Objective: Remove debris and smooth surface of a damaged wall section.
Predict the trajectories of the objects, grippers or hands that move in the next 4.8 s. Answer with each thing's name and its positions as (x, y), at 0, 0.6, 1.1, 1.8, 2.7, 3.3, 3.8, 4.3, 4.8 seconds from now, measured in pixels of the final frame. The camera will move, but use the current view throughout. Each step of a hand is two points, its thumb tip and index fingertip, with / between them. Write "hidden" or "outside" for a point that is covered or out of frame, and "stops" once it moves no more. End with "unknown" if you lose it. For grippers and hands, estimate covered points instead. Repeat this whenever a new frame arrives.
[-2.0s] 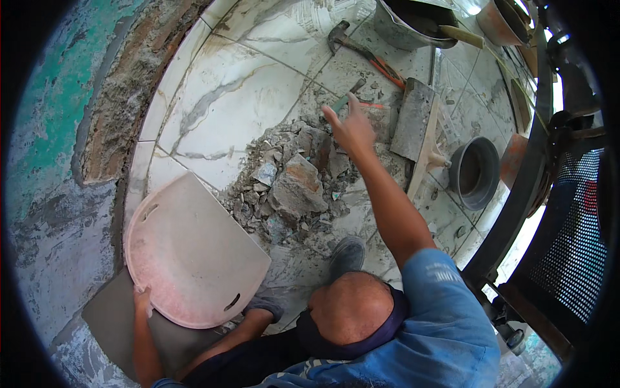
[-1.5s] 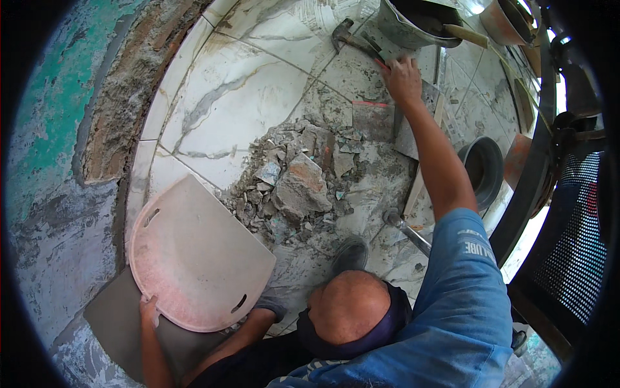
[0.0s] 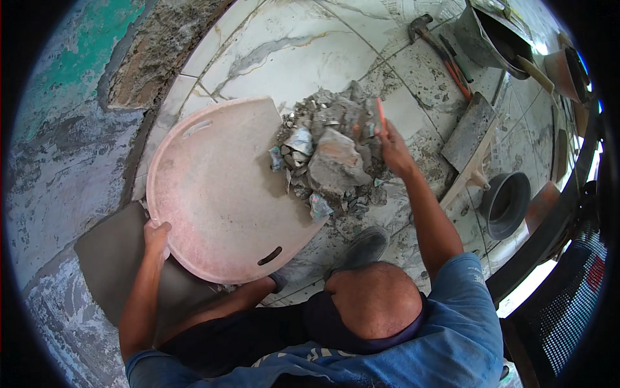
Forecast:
pink plastic scoop basin: (231, 192) (238, 198) (240, 197) (237, 193) (241, 206) (240, 208) (243, 216) (228, 199) (228, 203)
metal scraper with orange grip: (378, 121) (357, 87) (340, 86) (427, 176) (369, 120) (265, 174) (276, 119) (356, 228) (338, 214)
pile of concrete rubble: (329, 153) (296, 162) (296, 161) (288, 173) (267, 180) (255, 192) (263, 191) (263, 184) (255, 184)
left hand: (168, 225)/(167, 214) (176, 232)/(175, 222) (176, 235)/(175, 224) (173, 229)/(172, 217) (181, 250)/(179, 239) (187, 253)/(186, 242) (191, 262)/(190, 251) (164, 223)/(164, 211) (168, 236)/(167, 224)
right hand: (376, 129)/(374, 119) (384, 113)/(378, 104) (352, 94)/(350, 77) (431, 185)/(437, 175) (382, 134)/(381, 125) (295, 171)/(283, 158) (286, 111)/(283, 101) (373, 218)/(368, 211) (358, 201)/(351, 198)

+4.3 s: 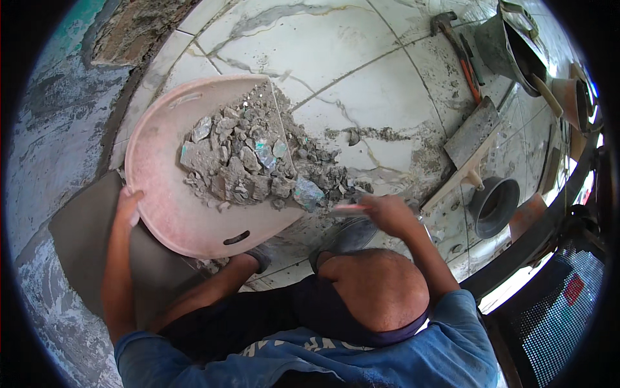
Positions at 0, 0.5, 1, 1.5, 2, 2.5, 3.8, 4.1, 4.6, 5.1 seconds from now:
pink plastic scoop basin: (213, 170) (212, 174) (219, 181) (219, 180) (215, 182) (215, 182) (212, 180) (214, 179) (213, 180) (219, 179)
metal scraper with orange grip: (349, 210) (331, 195) (326, 80) (338, 84) (334, 113) (222, 147) (300, 191) (320, 115) (280, 100) (330, 48)
pile of concrete rubble: (252, 155) (243, 155) (244, 156) (244, 156) (239, 155) (227, 164) (232, 162) stops
left hand: (142, 195)/(143, 181) (146, 209)/(146, 196) (157, 224)/(158, 212) (160, 209)/(146, 198) (303, 119)/(279, 107) (164, 180)/(162, 179) (280, 232)/(280, 219) (283, 228)/(284, 216) (285, 228)/(285, 217) (340, 234)/(335, 216)
right hand: (369, 203)/(364, 195) (356, 183)/(348, 179) (351, 83)/(342, 77) (366, 100)/(358, 88) (347, 126)/(352, 115) (258, 144)/(246, 136) (308, 192)/(312, 186) (325, 124)/(332, 115) (294, 105)/(302, 102) (347, 53)/(337, 48)

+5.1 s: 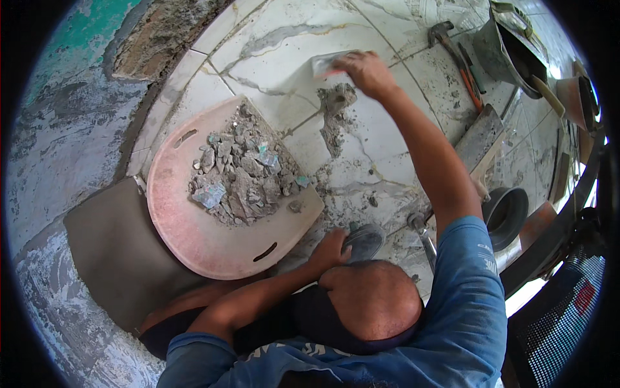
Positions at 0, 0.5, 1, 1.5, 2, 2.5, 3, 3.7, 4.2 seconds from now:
metal scraper with orange grip: (331, 66) (421, 113) (363, 137) (289, 107) (315, 111) (347, 167) (373, 137) (300, 155) (293, 199)
left hand: (345, 247)/(341, 230) (357, 199)/(327, 175) (348, 142)/(338, 125) (234, 198)/(232, 190) (364, 215)/(345, 185) (365, 201)/(340, 170) (356, 243)/(349, 213) (166, 147)/(147, 137) (151, 190)/(152, 177)
right hand: (348, 70)/(338, 66) (427, 122)/(425, 115) (371, 148)/(373, 145) (301, 116)/(297, 104) (316, 106)/(305, 96) (352, 177)/(350, 170) (380, 142)/(384, 134) (311, 165)/(315, 157) (301, 200)/(301, 201)

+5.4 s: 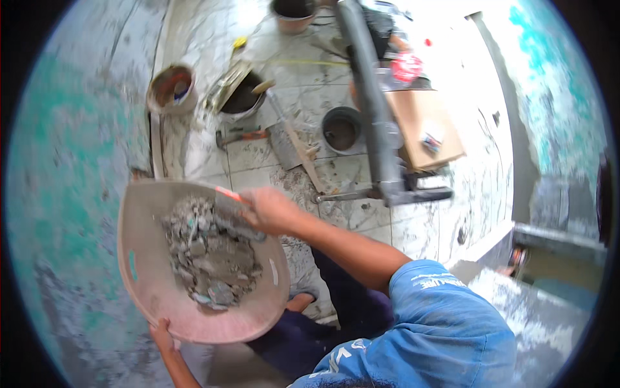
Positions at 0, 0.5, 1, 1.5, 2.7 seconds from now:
pink plastic scoop basin: (201, 262) (305, 263) (496, 214) (454, 176) (449, 162)
metal scraper with orange grip: (238, 213) (398, 250) (505, 237) (462, 191) hidden
pile of concrete rubble: (211, 254) (330, 270) (495, 221) (457, 178) (450, 164)
left hand: (162, 322)/(154, 312) (168, 280)/(167, 240) (442, 186)/(439, 175) (424, 185)/(419, 181) (391, 291)/(376, 285)
right hand: (244, 214)/(247, 205) (410, 253)/(410, 242) (511, 236)/(509, 235) (466, 192)/(468, 192) (450, 200)/(450, 192)

